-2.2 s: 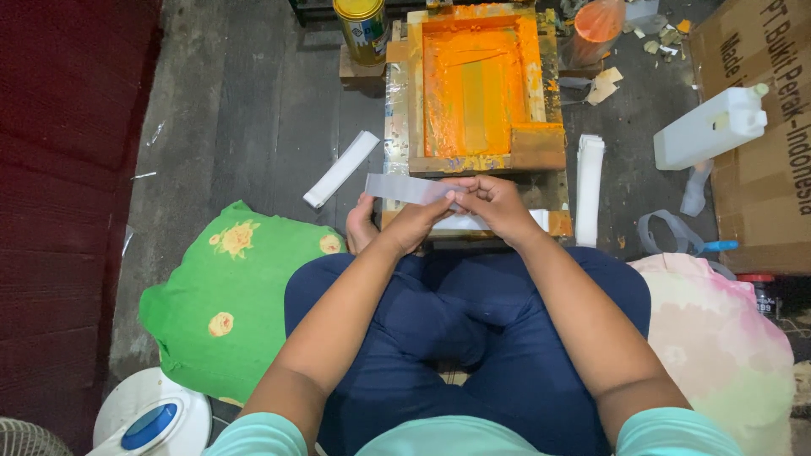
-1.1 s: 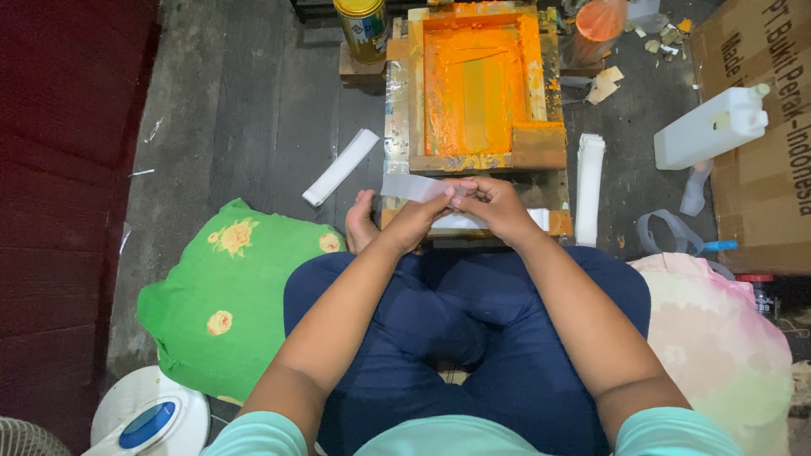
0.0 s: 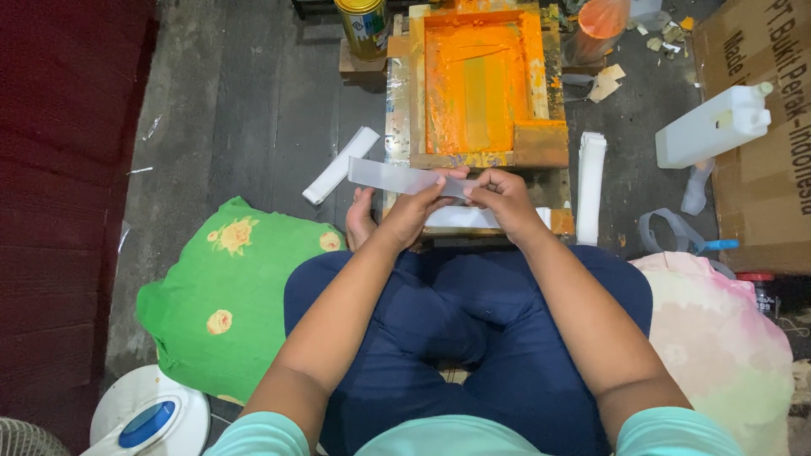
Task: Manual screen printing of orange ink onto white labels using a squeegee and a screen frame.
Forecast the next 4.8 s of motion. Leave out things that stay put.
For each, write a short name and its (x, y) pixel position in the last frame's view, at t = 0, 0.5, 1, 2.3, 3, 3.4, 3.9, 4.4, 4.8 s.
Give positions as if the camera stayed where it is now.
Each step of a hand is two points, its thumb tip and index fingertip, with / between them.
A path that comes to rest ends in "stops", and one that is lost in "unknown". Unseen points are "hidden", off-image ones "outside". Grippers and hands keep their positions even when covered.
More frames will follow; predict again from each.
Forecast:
translucent white label strip: (413, 181) (417, 181) (428, 179) (471, 163) (476, 175) (492, 174) (491, 189) (473, 205) (479, 213)
left hand: (452, 173)/(460, 167) (450, 172)/(460, 168) (444, 169)/(460, 164) (408, 158)/(429, 152) (411, 176)/(421, 165) (437, 201)/(439, 194) (476, 244)/(474, 236) (466, 226)/(460, 205) (456, 242)/(455, 214)
right hand: (468, 192)/(469, 195) (477, 182)/(480, 186) (487, 174)/(491, 180) (525, 152)/(523, 156) (488, 177)/(499, 162) (511, 161)/(524, 151) (499, 152)/(505, 154) (506, 182)/(506, 131) (515, 177)/(516, 135)

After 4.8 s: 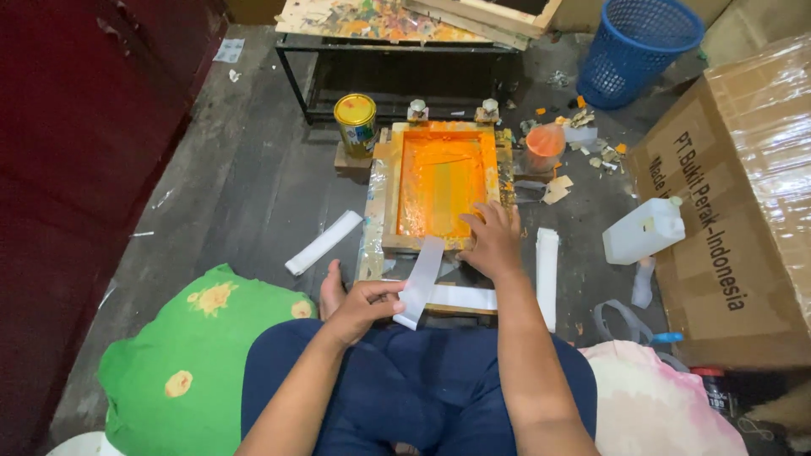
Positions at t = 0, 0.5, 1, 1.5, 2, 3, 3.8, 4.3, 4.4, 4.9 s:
translucent white label strip: (421, 281) (414, 271) (432, 230) (432, 230) (432, 230) hidden hidden hidden hidden hidden
orange-inked wooden screen frame: (442, 186) (438, 164) (440, 159) (438, 162) (437, 162) (433, 184) stops
wooden squeegee: (497, 220) (497, 187) (499, 182) (497, 182) (494, 187) (488, 223) (457, 192) (443, 216) (441, 223) (441, 216)
left hand: (402, 308)/(404, 283) (405, 295)/(405, 279) (410, 266)/(401, 241) (450, 285)/(439, 257) (390, 267)/(378, 222) (391, 267)/(385, 240) (384, 246)/(383, 232) (387, 248)/(384, 227) (385, 249)/(384, 232) (389, 255)/(384, 236)
right hand: (462, 255)/(461, 219) (461, 217)/(478, 192) (458, 209)/(480, 180) (455, 210)/(478, 180) (453, 217)/(478, 189) (452, 252)/(467, 207) (455, 197)/(451, 202) (441, 227)/(434, 206) (441, 234)/(433, 212) (450, 222)/(448, 225)

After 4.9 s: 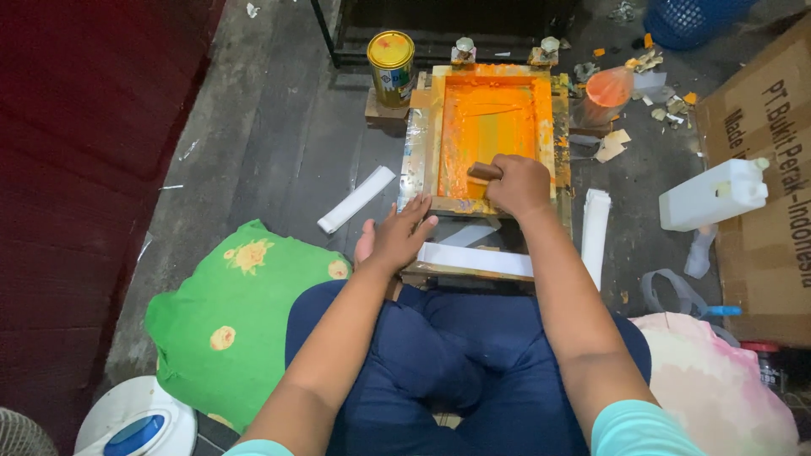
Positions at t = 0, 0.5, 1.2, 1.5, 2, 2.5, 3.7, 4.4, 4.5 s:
wooden squeegee: (492, 174) (489, 164) (483, 186) (489, 165) (489, 176) (486, 199) (486, 188) (490, 171) (491, 165)
left hand: (437, 216)/(430, 194) (441, 207)/(432, 181) (432, 216)/(431, 204) (436, 213)/(430, 197) (442, 210)/(436, 189) (429, 216)/(429, 211) (436, 208)/(434, 199) (433, 205)/(429, 196) (437, 206)/(429, 193)
right hand: (503, 182)/(502, 185) (494, 179)/(487, 156) (497, 192)/(496, 197) (500, 175)/(490, 160) (497, 191)/(488, 165) (501, 207)/(482, 194) (495, 201)/(482, 177) (502, 181)/(487, 165) (500, 177)/(488, 157)

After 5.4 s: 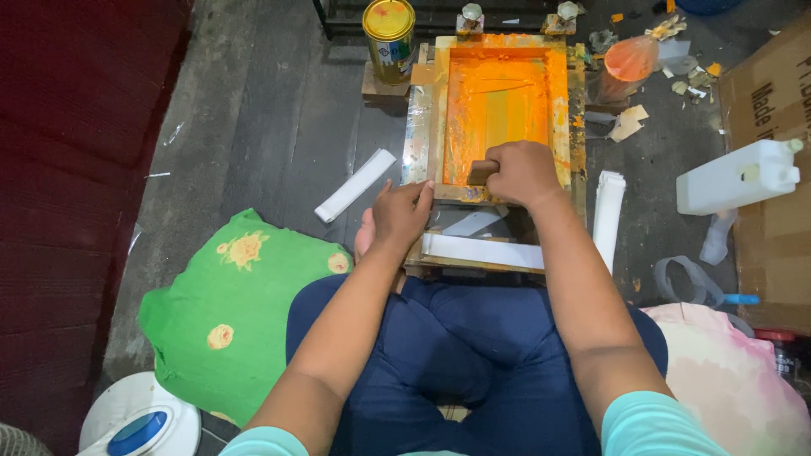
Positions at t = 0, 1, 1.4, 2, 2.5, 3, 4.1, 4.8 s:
wooden squeegee: (490, 171) (500, 149) (493, 168) (497, 145) (497, 146) (496, 156) (491, 165) (500, 146)
left hand: (431, 185)/(431, 183) (442, 186)/(432, 170) (429, 182)/(429, 183) (430, 183)/(430, 183) (446, 190)/(434, 167) (442, 185)/(434, 170) (432, 181)/(433, 181) (447, 190)/(437, 167)
right hand: (505, 176)/(505, 180) (509, 162)/(499, 145) (506, 169)/(504, 173) (516, 150)/(502, 147) (507, 162)/(496, 140) (506, 166)/(498, 155) (511, 169)/(504, 173) (509, 163)/(498, 140)

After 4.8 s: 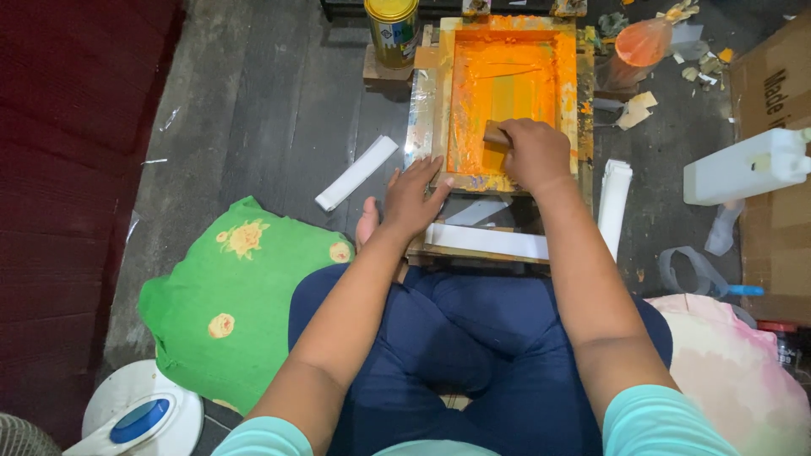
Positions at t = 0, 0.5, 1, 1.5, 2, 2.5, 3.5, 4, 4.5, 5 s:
wooden squeegee: (506, 136) (507, 144) (503, 157) (503, 158) (505, 130) (504, 148) (503, 141) (501, 144) (498, 153) (496, 161)
left hand: (452, 180)/(441, 157) (455, 178)/(444, 156) (449, 174)/(444, 164) (447, 173)/(442, 162) (457, 180)/(445, 156) (453, 176)/(445, 157) (446, 172)/(439, 160) (451, 174)/(442, 158) (444, 173)/(442, 162) (436, 169)/(439, 177)
right hand: (515, 153)/(504, 129) (518, 162)/(505, 136) (520, 163)/(507, 155) (518, 160)/(506, 155) (520, 140)/(507, 122) (504, 166)/(497, 134) (518, 155)/(500, 136) (509, 163)/(497, 134) (511, 166)/(498, 143) (515, 167)/(509, 167)

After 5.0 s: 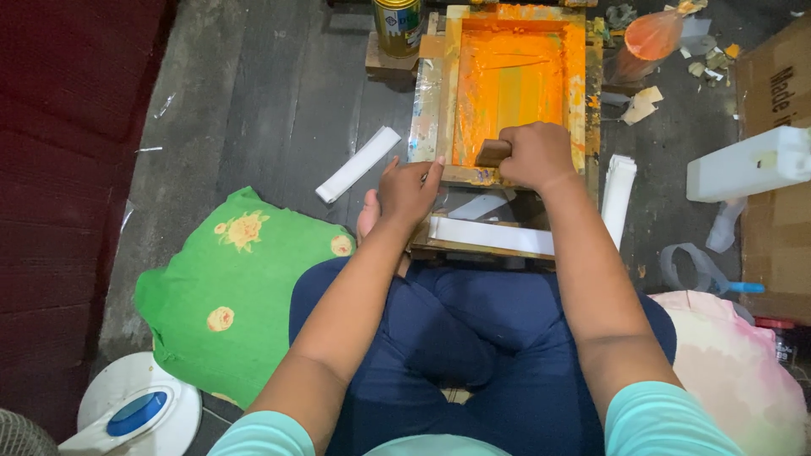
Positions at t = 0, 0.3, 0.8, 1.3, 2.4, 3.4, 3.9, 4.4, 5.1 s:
wooden squeegee: (499, 153) (501, 145) (507, 123) (501, 129) (494, 158) (502, 132) (498, 155) (501, 134) (501, 151)
left hand: (439, 160)/(441, 169) (438, 160)/(438, 167) (442, 162)/(439, 162) (453, 166)/(442, 151) (450, 164)/(447, 155) (454, 165)/(445, 149) (439, 159)/(442, 171) (442, 158)/(442, 159) (451, 168)/(442, 159)
right hand: (519, 160)/(512, 160) (522, 153)/(519, 156) (523, 138)/(512, 110) (515, 144)/(508, 115) (520, 167)/(496, 159) (514, 150)/(501, 119) (524, 164)/(501, 149) (515, 148)/(505, 120) (523, 163)/(506, 146)

